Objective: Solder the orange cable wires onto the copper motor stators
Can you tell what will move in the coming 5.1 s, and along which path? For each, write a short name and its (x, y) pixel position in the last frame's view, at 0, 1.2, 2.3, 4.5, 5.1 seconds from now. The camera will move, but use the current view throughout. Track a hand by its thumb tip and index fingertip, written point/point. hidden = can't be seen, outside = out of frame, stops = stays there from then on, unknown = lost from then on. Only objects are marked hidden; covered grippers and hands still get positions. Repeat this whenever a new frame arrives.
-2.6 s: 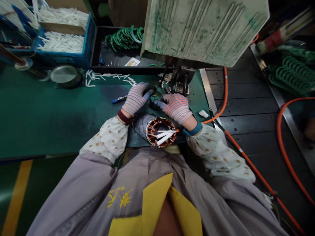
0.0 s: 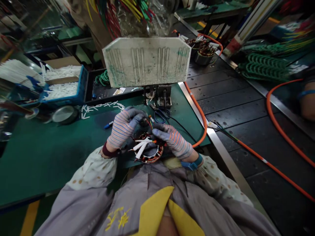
copper motor stator with orange cable: (149, 148) (149, 148) (154, 154) (139, 143) (139, 142)
black soldering iron: (164, 98) (164, 98) (164, 98) (173, 103) (156, 125)
left hand: (143, 116)/(144, 119) (152, 119)/(149, 119) (167, 147)/(161, 142) (145, 123)/(142, 124) (143, 121)/(142, 123)
right hand: (150, 133)/(150, 135) (153, 127)/(151, 128) (170, 165)/(163, 160) (162, 104)/(163, 104) (150, 125)/(145, 119)

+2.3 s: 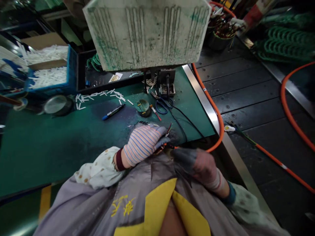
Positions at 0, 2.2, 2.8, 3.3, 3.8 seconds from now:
copper motor stator with orange cable: (157, 144) (140, 134) stops
black soldering iron: (168, 85) (176, 90) (156, 115) (156, 115) (161, 128)
left hand: (170, 138)/(164, 133) (146, 113)/(143, 115) (144, 111)/(143, 113) (143, 111)/(142, 111) (141, 113)/(140, 112)
right hand: (173, 156)/(166, 151) (165, 91)/(165, 91) (151, 115)/(145, 108) (155, 120)/(151, 117) (157, 135)/(153, 131)

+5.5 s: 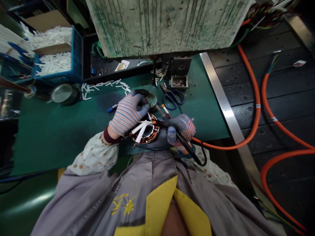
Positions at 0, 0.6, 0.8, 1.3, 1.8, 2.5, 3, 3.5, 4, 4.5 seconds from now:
black soldering iron: (171, 125) (169, 125) (160, 110) (169, 126) (170, 126) (162, 107) (163, 107) (170, 119) (159, 102) (159, 101)
right hand: (165, 125)/(161, 121) (164, 128)/(160, 123) (158, 111)/(154, 104) (161, 130)/(158, 126) (160, 129)/(157, 125) (158, 105)/(152, 99) (160, 106)/(154, 100) (167, 121)/(161, 119) (150, 102)/(151, 99) (153, 102)/(152, 100)

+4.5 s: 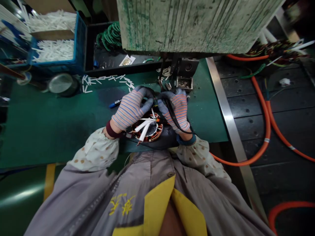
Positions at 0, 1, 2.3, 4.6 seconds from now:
black soldering iron: (165, 100) hidden (176, 125) hidden

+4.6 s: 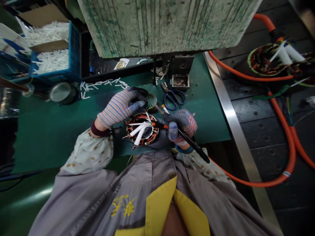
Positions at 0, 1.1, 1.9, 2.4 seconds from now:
black soldering iron: hidden (175, 128) (192, 108) (191, 83)
left hand: (146, 103)/(145, 103) (144, 102)/(144, 99) (144, 99)/(139, 99) (145, 101)/(142, 101)

